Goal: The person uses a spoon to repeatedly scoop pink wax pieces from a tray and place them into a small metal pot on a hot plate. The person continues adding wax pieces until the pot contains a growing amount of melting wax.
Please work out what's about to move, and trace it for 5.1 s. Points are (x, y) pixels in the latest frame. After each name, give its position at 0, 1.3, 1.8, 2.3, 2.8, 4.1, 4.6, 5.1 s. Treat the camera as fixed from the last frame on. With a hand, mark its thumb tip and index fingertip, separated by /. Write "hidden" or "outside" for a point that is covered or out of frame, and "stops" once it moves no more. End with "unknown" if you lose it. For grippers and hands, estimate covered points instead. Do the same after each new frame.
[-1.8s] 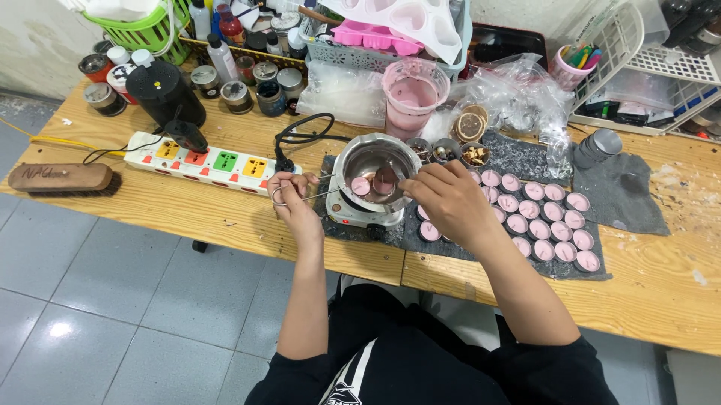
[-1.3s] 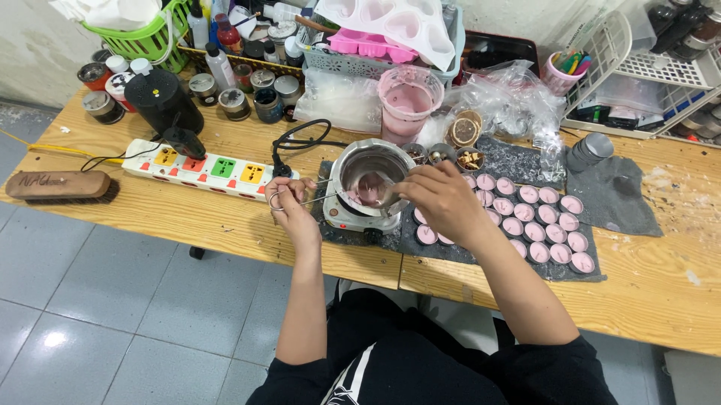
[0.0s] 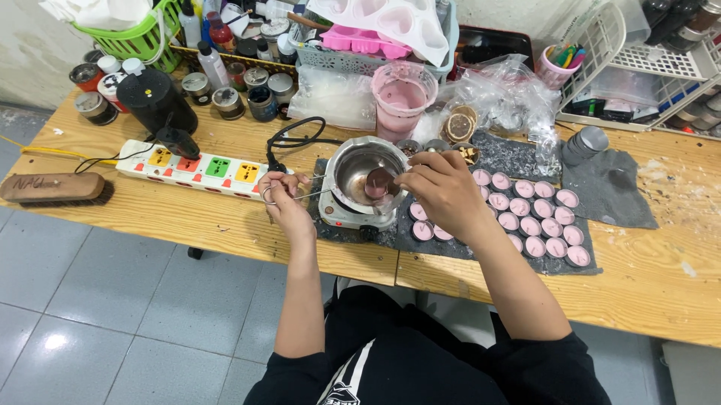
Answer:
metal spoon: (392, 181) (388, 165) (382, 166) (392, 165) (385, 171) stops
metal tweezers: hidden hidden hidden hidden (481, 219) (400, 189) (383, 192) (384, 180)
right hand: (409, 187)/(398, 180) (413, 176)/(407, 170) (399, 181)/(395, 174) (410, 159)/(419, 132) (487, 197)/(503, 200) (400, 199)/(398, 184) (387, 195)/(390, 193) (393, 182)/(392, 179)

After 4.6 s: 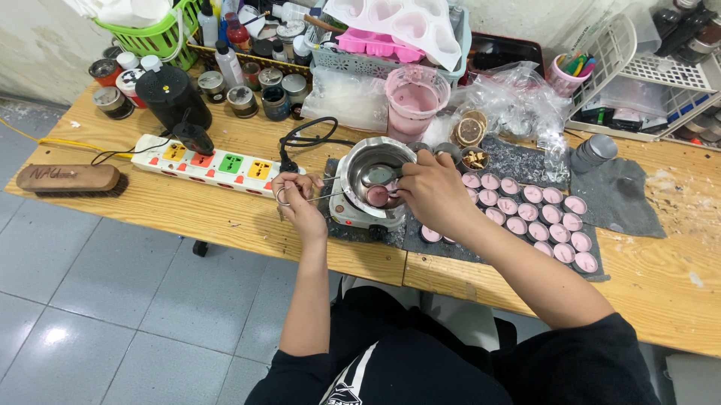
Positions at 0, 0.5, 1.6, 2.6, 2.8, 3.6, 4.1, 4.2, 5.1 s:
metal tweezers: (397, 192) (397, 181) (382, 186) (436, 195) (442, 195) (453, 194) (454, 192) (454, 192) (492, 179)
small metal tealight cup: (377, 196) (380, 181) (366, 191) (398, 206) (399, 205) (400, 205) (399, 205) (399, 205) (439, 176)
pink wax disc: (377, 196) (380, 180) (380, 168) stops
right hand: (400, 195)/(403, 194) (407, 183)/(406, 180) (389, 183)/(395, 179) (439, 204)/(442, 196) (441, 205)/(444, 197) (442, 204)/(444, 196) (444, 202)/(447, 194) (443, 202)/(447, 194) (475, 185)/(477, 181)

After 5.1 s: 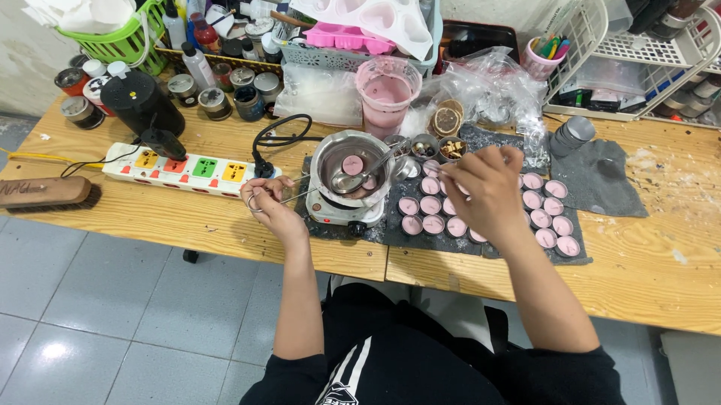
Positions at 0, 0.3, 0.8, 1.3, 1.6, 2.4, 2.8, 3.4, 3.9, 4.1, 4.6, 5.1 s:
metal tweezers: (433, 170) (433, 166) (434, 169) (435, 172) (437, 177) (411, 220) stops
small metal tealight cup: (408, 169) (415, 178) (407, 186) stops
right hand: (443, 176)/(445, 172) (448, 177)/(450, 177) (433, 183)/(435, 185) (437, 181)/(442, 177) (444, 191)/(449, 184) (419, 165)/(422, 139) (385, 164)/(375, 162) (394, 185)/(379, 176) (399, 185)/(387, 174) (397, 192)/(383, 182) (397, 191)/(382, 180) (395, 195)/(375, 184)

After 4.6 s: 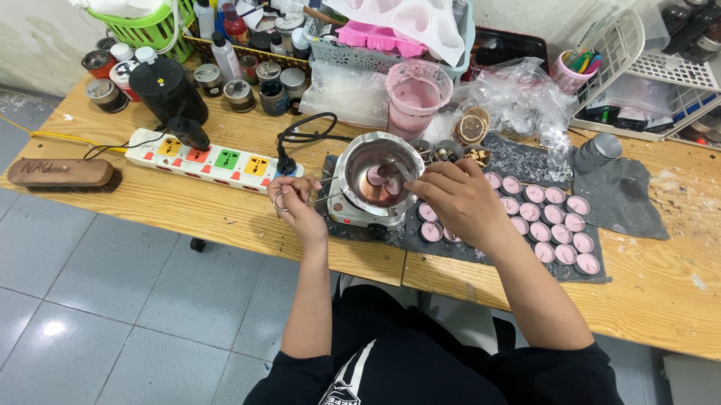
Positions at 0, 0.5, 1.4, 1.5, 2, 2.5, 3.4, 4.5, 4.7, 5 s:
metal spoon: (402, 174) (395, 178) (391, 169) (387, 174) (386, 174) (393, 175) (412, 183) (410, 183) (408, 183) (408, 176)
pink wax disc: (376, 175) (377, 175) (371, 190) (371, 191) (376, 183) (379, 183) hidden hidden hidden hidden
right hand: (424, 196)/(410, 184) (420, 200)/(401, 187) (406, 175)/(401, 168) (407, 182)/(396, 173) (409, 191)/(392, 179) (410, 185)/(399, 176) (426, 189)/(420, 184) stops

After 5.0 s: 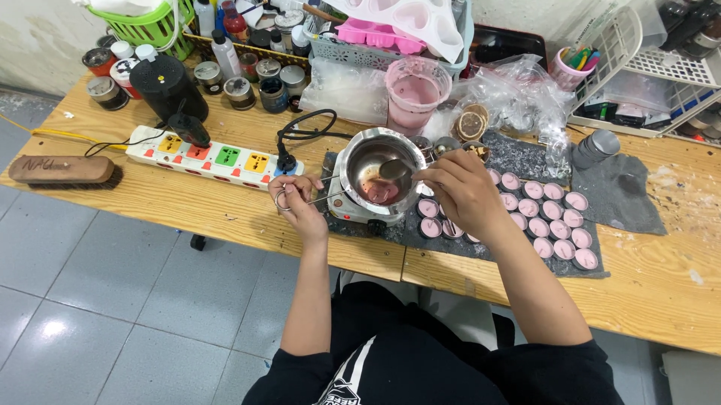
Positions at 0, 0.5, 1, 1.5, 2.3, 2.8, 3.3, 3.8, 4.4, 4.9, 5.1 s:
metal spoon: (409, 171) (412, 170) (418, 155) (415, 151) (395, 166) (386, 168) (398, 170) (398, 164) (395, 176) (391, 166) (389, 169)
right hand: (424, 185)/(418, 176) (423, 182)/(417, 172) (416, 139)/(422, 150) (433, 119)/(433, 130) (403, 177)/(402, 168) (405, 182)/(395, 171) (407, 171)/(409, 167) (409, 163)/(409, 159) (408, 180)/(404, 173) (406, 165)/(404, 162) (404, 175)/(399, 169)

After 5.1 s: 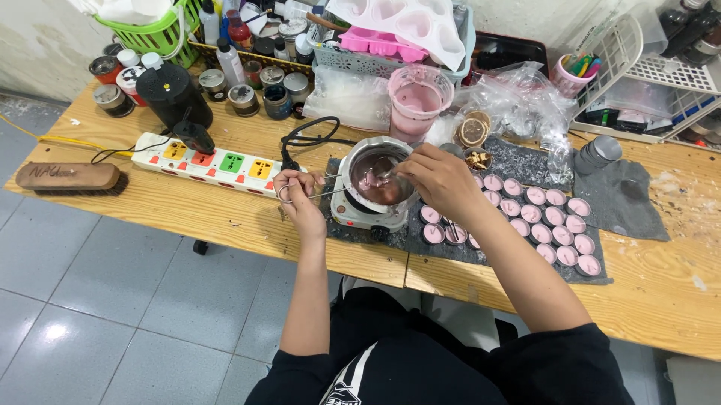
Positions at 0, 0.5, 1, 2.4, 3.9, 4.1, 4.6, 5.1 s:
metal spoon: (391, 171) (395, 167) (390, 172) (419, 169) (411, 198) (413, 202) (409, 170) (402, 172)
right hand: (406, 177)/(400, 171) (402, 174)/(402, 168) (408, 181)/(400, 173) (447, 151)/(435, 158) (436, 223)/(433, 217) (437, 236)/(434, 224) (432, 173)/(425, 165) (442, 202)/(461, 205)

